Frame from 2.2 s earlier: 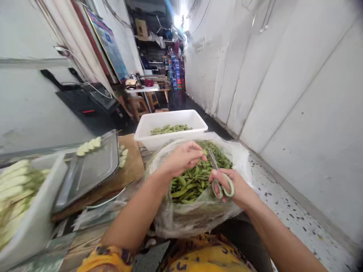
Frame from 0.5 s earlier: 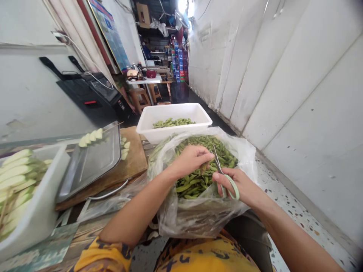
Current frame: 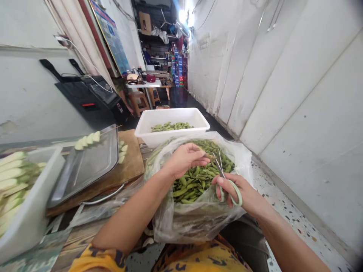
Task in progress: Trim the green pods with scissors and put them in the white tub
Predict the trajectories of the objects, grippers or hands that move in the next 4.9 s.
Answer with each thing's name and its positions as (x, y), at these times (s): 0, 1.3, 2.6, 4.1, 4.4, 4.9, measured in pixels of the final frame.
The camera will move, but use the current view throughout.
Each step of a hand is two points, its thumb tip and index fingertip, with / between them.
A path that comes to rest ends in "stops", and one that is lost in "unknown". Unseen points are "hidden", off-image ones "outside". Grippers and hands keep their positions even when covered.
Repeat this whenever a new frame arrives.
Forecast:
scissors with pale green handles: (224, 180) (233, 182) (229, 186) (224, 177) (221, 176) (231, 179)
green bean pod: hidden hidden (205, 160) (209, 155) (214, 161) hidden
left hand: (206, 152)/(202, 152) (184, 139)/(183, 137) (208, 160)/(208, 159) (211, 152)/(204, 153) (219, 159)/(209, 159) (198, 155)/(199, 154)
right hand: (216, 177)/(213, 190) (221, 181)/(218, 183) (219, 185)/(218, 193) (215, 174)/(217, 188) (209, 175)/(213, 187) (225, 172)/(218, 181)

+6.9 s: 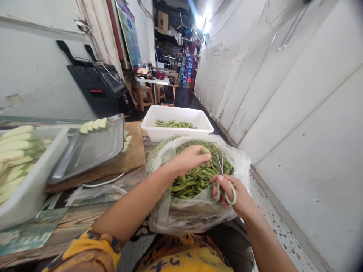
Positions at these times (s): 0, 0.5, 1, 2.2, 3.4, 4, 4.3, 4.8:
green bean pod: (205, 151) (212, 157) (212, 157) hidden hidden hidden hidden hidden
green bean pod: hidden hidden hidden (205, 158) (206, 167) (207, 155) stops
left hand: (215, 156)/(212, 159) (219, 160)/(213, 159) (214, 154)/(208, 155) (208, 157)/(202, 160) (207, 170)/(204, 173) (212, 152)/(204, 153) (213, 156)/(205, 155) (213, 158)/(206, 157)
right hand: (216, 174)/(212, 183) (213, 175)/(213, 187) (216, 174)/(216, 186) (214, 177)/(215, 189) (208, 185)/(217, 192) (212, 176)/(209, 182) (210, 173)/(209, 183) (210, 172)/(211, 185)

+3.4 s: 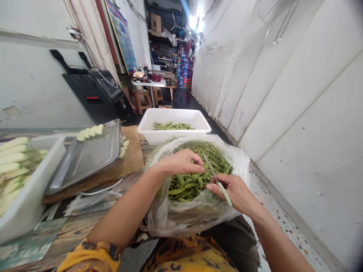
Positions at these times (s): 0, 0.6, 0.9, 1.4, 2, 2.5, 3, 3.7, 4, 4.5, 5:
scissors with pale green handles: (217, 181) (219, 179) (216, 177) (217, 178) (229, 189) (229, 190) (221, 181) (218, 179) (219, 180) (218, 179) (218, 177)
green bean pod: (204, 168) (204, 156) (208, 157) (206, 157) (173, 117) hidden hidden hidden hidden hidden hidden
green bean pod: hidden hidden hidden hidden hidden hidden hidden (209, 164) (210, 166) (211, 156) (211, 159)
left hand: (204, 171)/(202, 174) (209, 152)/(201, 154) (211, 157)/(203, 156) (211, 158)/(204, 158) (175, 117)/(174, 112) (186, 162)/(190, 162) (205, 155)/(203, 159) (210, 163)/(200, 171) (211, 168)/(207, 171) (211, 156)/(207, 155) (214, 162)/(207, 161)
right hand: (206, 187)/(216, 193) (210, 177)/(208, 183) (208, 174)/(207, 184) (208, 173)/(210, 186) (224, 184)/(214, 192) (223, 185)/(214, 196) (212, 181)/(212, 193) (207, 182)/(207, 186) (208, 183)/(218, 194) (210, 176)/(211, 195) (209, 174)/(210, 191)

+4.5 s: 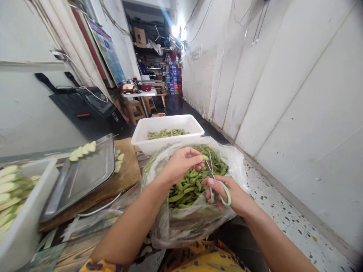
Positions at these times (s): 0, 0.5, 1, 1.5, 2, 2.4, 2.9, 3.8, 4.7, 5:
left hand: (204, 158)/(201, 158) (208, 163)/(202, 163) (189, 154)/(187, 150) (188, 166)/(193, 165) (189, 166)/(194, 164) (194, 165)/(192, 165) (191, 168)/(193, 165) (202, 162)/(199, 167) (197, 152)/(195, 153) (203, 155)/(199, 156)
right hand: (206, 178)/(210, 196) (204, 176)/(208, 192) (212, 175)/(208, 187) (211, 177)/(207, 187) (208, 180)/(206, 190) (210, 181)/(206, 190) (211, 182)/(207, 191) (204, 179)/(212, 193) (208, 173)/(205, 183) (205, 170)/(203, 181)

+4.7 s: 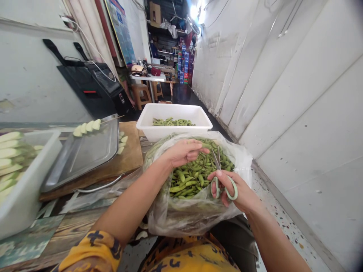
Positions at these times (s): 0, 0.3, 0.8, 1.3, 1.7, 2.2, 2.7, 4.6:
scissors with pale green handles: (221, 176) (219, 173) (221, 175) (231, 183) (233, 186) (237, 194) (237, 195) (237, 209)
green bean pod: (204, 150) (211, 155) (208, 154) hidden hidden hidden hidden hidden
left hand: (205, 146)/(203, 148) (211, 150)/(206, 151) (211, 152)/(208, 152) (179, 123)/(174, 115) (178, 125)/(175, 129) (186, 125)/(184, 128) (180, 95)/(178, 98) (174, 180)/(178, 180)
right hand: (215, 170)/(209, 180) (212, 166)/(208, 177) (212, 169)/(212, 180) (227, 180)/(216, 187) (229, 182)/(217, 189) (232, 190)/(220, 197) (231, 193)/(221, 201) (230, 210)/(219, 210)

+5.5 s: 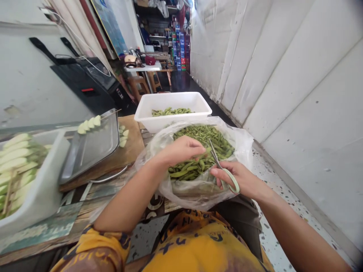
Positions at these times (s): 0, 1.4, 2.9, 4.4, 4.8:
green bean pod: (206, 151) (209, 138) hidden hidden hidden
green bean pod: hidden hidden hidden (206, 148) (198, 138)
left hand: (208, 151)/(205, 159) (206, 136)/(202, 136) unknown
right hand: (209, 172)/(219, 184) (210, 159)/(208, 171) (210, 163)/(213, 178) (208, 162)/(212, 176) (213, 162)/(211, 175)

